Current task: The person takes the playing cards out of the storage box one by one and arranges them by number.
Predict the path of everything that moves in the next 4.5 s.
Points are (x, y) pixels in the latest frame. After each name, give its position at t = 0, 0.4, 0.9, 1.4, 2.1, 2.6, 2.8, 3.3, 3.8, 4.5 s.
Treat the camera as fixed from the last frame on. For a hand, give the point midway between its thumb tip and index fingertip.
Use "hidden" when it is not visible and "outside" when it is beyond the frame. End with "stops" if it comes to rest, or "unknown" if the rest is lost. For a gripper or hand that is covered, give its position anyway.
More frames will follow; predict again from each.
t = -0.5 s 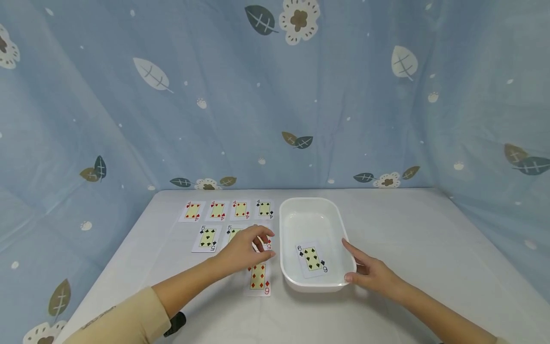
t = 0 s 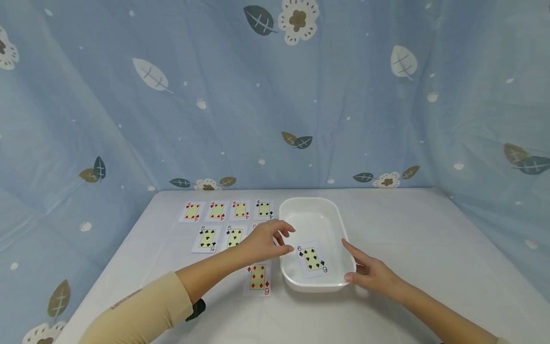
six of spades playing card: (312, 259) (312, 259) (312, 259) (313, 259) (317, 252) (319, 239) (316, 238) (293, 247) (253, 260) (223, 272)
left hand: (293, 242) (308, 245) (315, 250) (307, 259) (315, 242) (315, 228) (311, 227) (288, 235) (248, 248) (218, 261)

